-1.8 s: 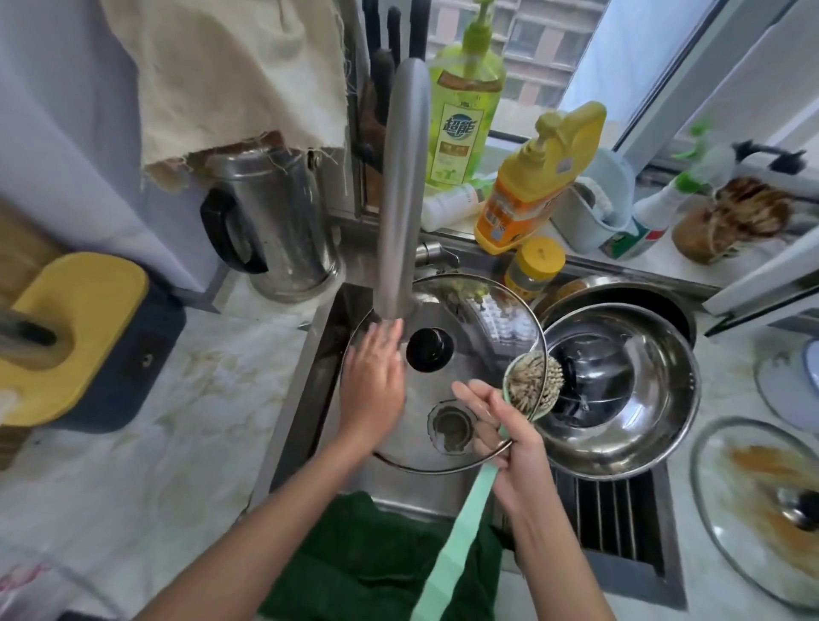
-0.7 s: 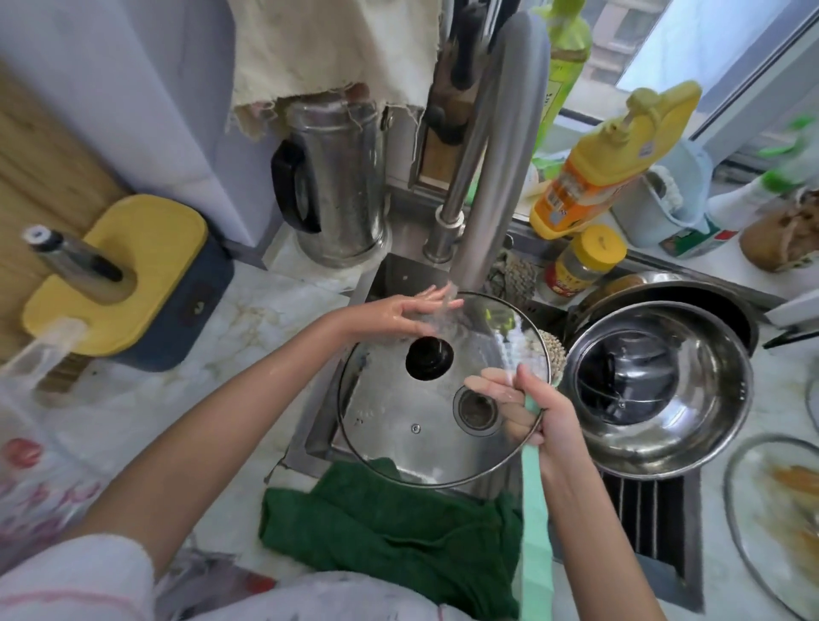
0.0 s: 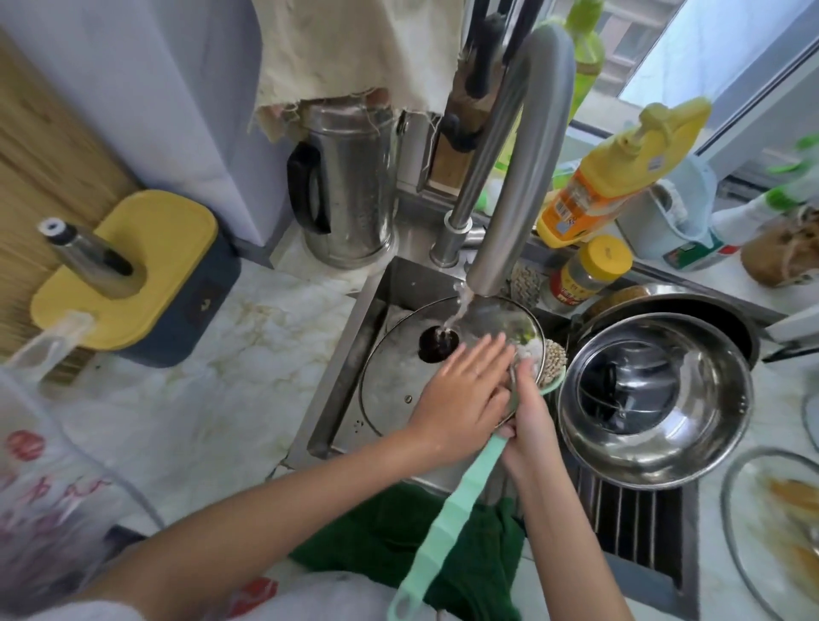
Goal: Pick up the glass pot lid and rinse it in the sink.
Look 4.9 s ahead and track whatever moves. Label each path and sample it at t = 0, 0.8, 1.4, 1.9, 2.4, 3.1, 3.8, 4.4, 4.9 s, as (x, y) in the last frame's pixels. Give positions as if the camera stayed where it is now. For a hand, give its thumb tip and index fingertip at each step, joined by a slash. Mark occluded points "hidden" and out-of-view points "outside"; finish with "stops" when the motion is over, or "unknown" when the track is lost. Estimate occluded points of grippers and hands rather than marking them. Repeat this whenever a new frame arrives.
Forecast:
glass pot lid with thin rim and black knob: (448, 371) (494, 360) (510, 358) (509, 351) (434, 360) (438, 309) (491, 382) (490, 392) (483, 398)
mint green long-handled dish brush: (486, 461) (526, 473) (541, 468) (517, 455) (497, 451) (482, 444) (527, 493) (534, 509) (531, 507)
left hand: (504, 383)/(511, 339) (440, 320)/(434, 292) (477, 350)/(473, 310) (475, 376)/(476, 351) (388, 369)/(403, 334) (370, 329)/(398, 279) (467, 393)/(489, 353) (455, 349)/(465, 302) (445, 335)/(445, 288)
right hand: (522, 353)/(484, 353) (576, 378)/(525, 375) (591, 373)/(540, 371) (529, 357)/(509, 364) (421, 450)/(444, 405) (521, 341)/(485, 333) (566, 398)/(535, 401) (568, 415)/(534, 412) (561, 419)/(529, 418)

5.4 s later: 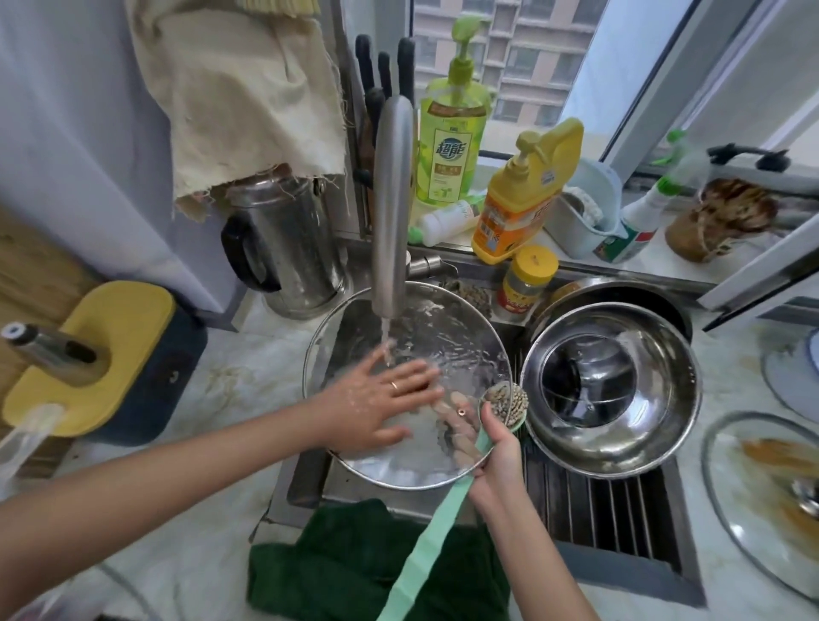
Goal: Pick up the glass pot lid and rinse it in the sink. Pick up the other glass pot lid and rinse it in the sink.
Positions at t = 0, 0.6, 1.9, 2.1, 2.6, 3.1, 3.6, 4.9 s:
glass pot lid with thin rim and black knob: (409, 382) (440, 372) (360, 337) (378, 339) (389, 434) (402, 474) (503, 426) (552, 440)
glass pot lid with wide steel rim and steel-based knob: (773, 499) (773, 499) (773, 499) (773, 499) (773, 499) (773, 499) (773, 499) outside
mint green long-handled dish brush: (458, 493) (478, 481) (521, 437) (530, 423) (471, 321) (506, 388) (653, 437) outside
left hand: (416, 423)/(445, 380) (422, 420)/(440, 370) (345, 391)/(321, 346) (339, 392)/(336, 353) (354, 448)/(357, 413) (354, 502)/(357, 464) (457, 449)/(514, 411) (539, 412)/(517, 421)
right hand: (474, 395)/(446, 397) (510, 385)/(482, 388) (484, 386)/(470, 386) (508, 389)/(485, 380) (456, 281)/(454, 281) (478, 315)/(458, 323) (593, 412)/(597, 368) outside

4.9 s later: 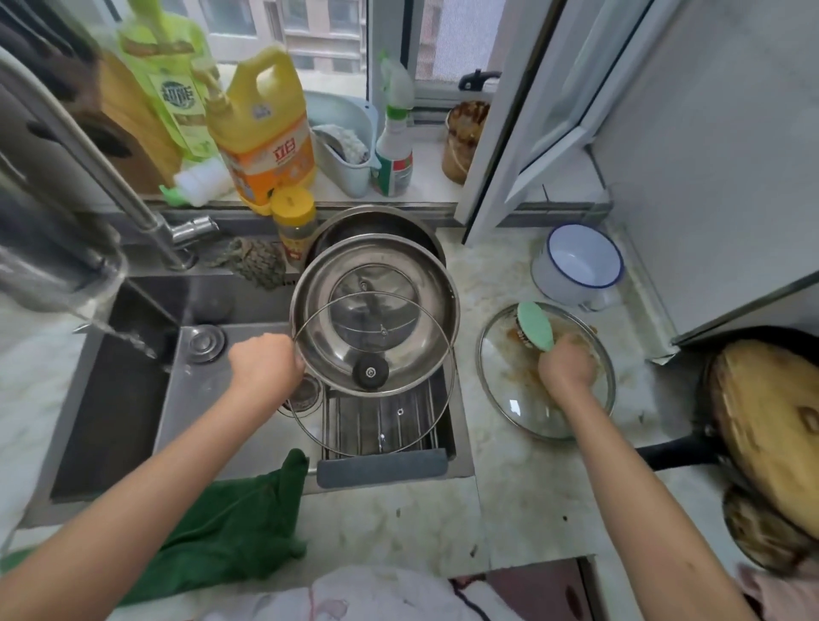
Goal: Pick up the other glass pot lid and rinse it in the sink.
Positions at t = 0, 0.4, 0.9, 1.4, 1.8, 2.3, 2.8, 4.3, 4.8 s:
glass pot lid with wide steel rim and steel-based knob: (545, 370) (497, 307) (84, 390) outside outside (13, 379) (16, 378) outside (38, 347)
mint green long-handled dish brush: (548, 356) (540, 326) (211, 380) (199, 369) (186, 325) (182, 328) (156, 322) (154, 367) (179, 367)
left hand: (293, 345)/(277, 359) (312, 345)/(314, 346) (54, 440)/(42, 391) outside/(5, 373) outside/(13, 361) outside/(33, 354) outside/(26, 349) outside (20, 376)/(28, 316)
right hand: (561, 355)/(578, 341) (508, 270)/(529, 267) (135, 326)/(183, 323) (133, 326)/(176, 308) (151, 311)/(154, 298) (148, 312)/(146, 304) (123, 309)/(126, 303) (128, 356)/(137, 347) (151, 348)/(166, 343)

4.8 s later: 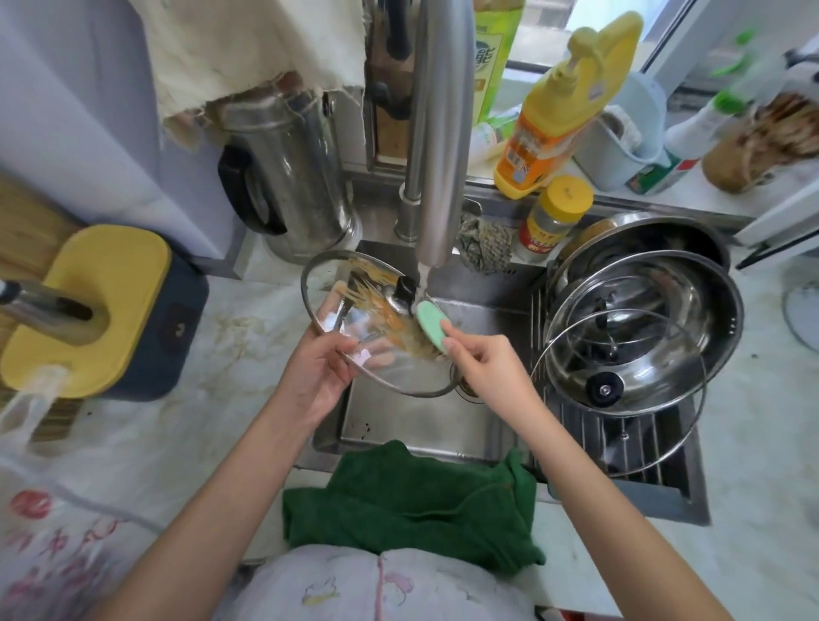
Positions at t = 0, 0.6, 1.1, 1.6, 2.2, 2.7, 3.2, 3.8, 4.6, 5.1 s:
glass pot lid with wide steel rim and steel-based knob: (381, 325) (406, 334) (401, 325) (406, 348) (406, 355) (398, 351) (407, 365) (378, 332) (383, 365) (390, 373)
mint green long-handled dish brush: (463, 359) (439, 329) (462, 382) (460, 319) (454, 376) (459, 410) (458, 390) (450, 415) (481, 354) (483, 342)
left hand: (358, 348)/(352, 286) (395, 349)/(394, 300) (385, 345)/(387, 297) (395, 375)/(391, 298) (407, 389)/(401, 308) (402, 390)/(413, 315) (402, 400)/(411, 318) (352, 355)/(351, 289) (338, 403)/(358, 329) (340, 412)/(348, 339)
right hand: (447, 337)/(442, 328) (419, 308)/(415, 289) (446, 365)/(441, 336) (443, 281)/(437, 284) (432, 269)/(435, 294) (435, 301)/(441, 352) (434, 280)/(428, 321) (419, 377)/(409, 350) (434, 294)/(427, 282) (437, 290)/(426, 292)

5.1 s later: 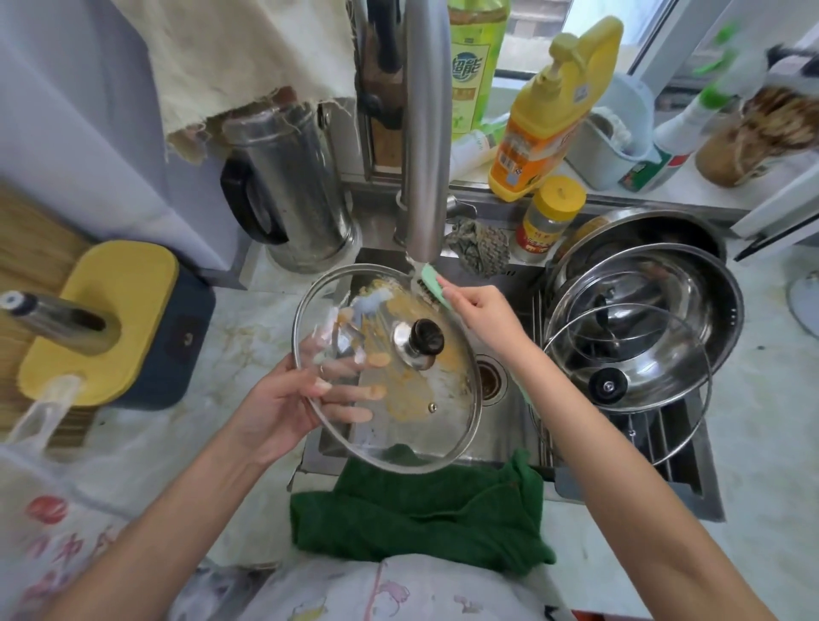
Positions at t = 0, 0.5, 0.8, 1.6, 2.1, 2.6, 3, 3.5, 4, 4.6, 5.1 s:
glass pot lid with wide steel rim and steel-based knob: (386, 369) (379, 359) (398, 358) (425, 335) (385, 324) (388, 323) (388, 323) (394, 346) (404, 360) (389, 359) (369, 314)
mint green long-handled dish brush: (480, 339) (531, 428) (525, 449) (439, 405) (479, 320) (424, 328) (416, 350) (436, 343) (408, 345) (469, 338) (441, 410)
left hand: (337, 405)/(346, 339) (321, 395)/(349, 330) (319, 403)/(356, 347) (387, 341)/(387, 340) (353, 385)/(385, 314) (360, 373)/(389, 312) (362, 374)/(392, 324) (363, 395)/(396, 341) (368, 398)/(399, 371) (356, 406)/(382, 351) (344, 368)/(364, 312)
right hand: (432, 290)/(422, 293) (455, 322)/(447, 345) (498, 365)/(463, 352) (429, 394)/(431, 381) (446, 287)/(455, 247) (400, 313)/(382, 282) (383, 328)/(371, 302) (411, 330)/(399, 304) (377, 340)/(367, 306) (446, 327)/(439, 302) (400, 395)/(379, 373)

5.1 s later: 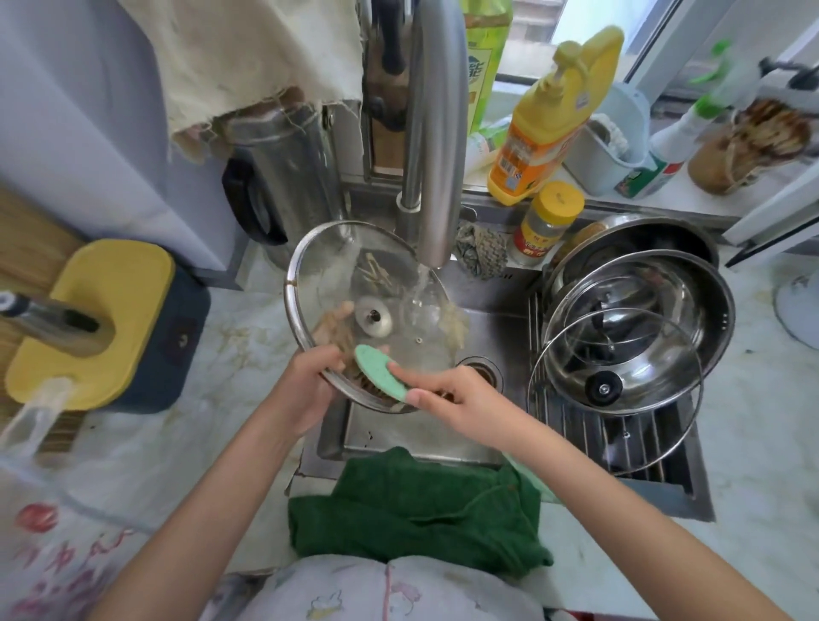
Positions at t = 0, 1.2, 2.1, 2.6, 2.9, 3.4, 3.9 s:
glass pot lid with wide steel rim and steel-based knob: (372, 316) (367, 311) (371, 332) (389, 345) (394, 350) (404, 360) (441, 392)
mint green long-handled dish brush: (445, 412) (472, 341) (463, 336) (460, 330) (453, 352) (469, 327) (454, 315)
left hand: (348, 370)/(367, 314) (342, 358)/(361, 300) (340, 380)/(365, 316) (360, 397)/(383, 328) (365, 403)/(391, 336) (364, 414)/(397, 346) (410, 407)/(427, 364)
right hand: (403, 397)/(383, 376) (443, 326)/(435, 299) (428, 316)/(421, 292) (427, 308)/(422, 284) (402, 306)/(394, 281) (432, 308)/(426, 276) (422, 300)/(416, 269)

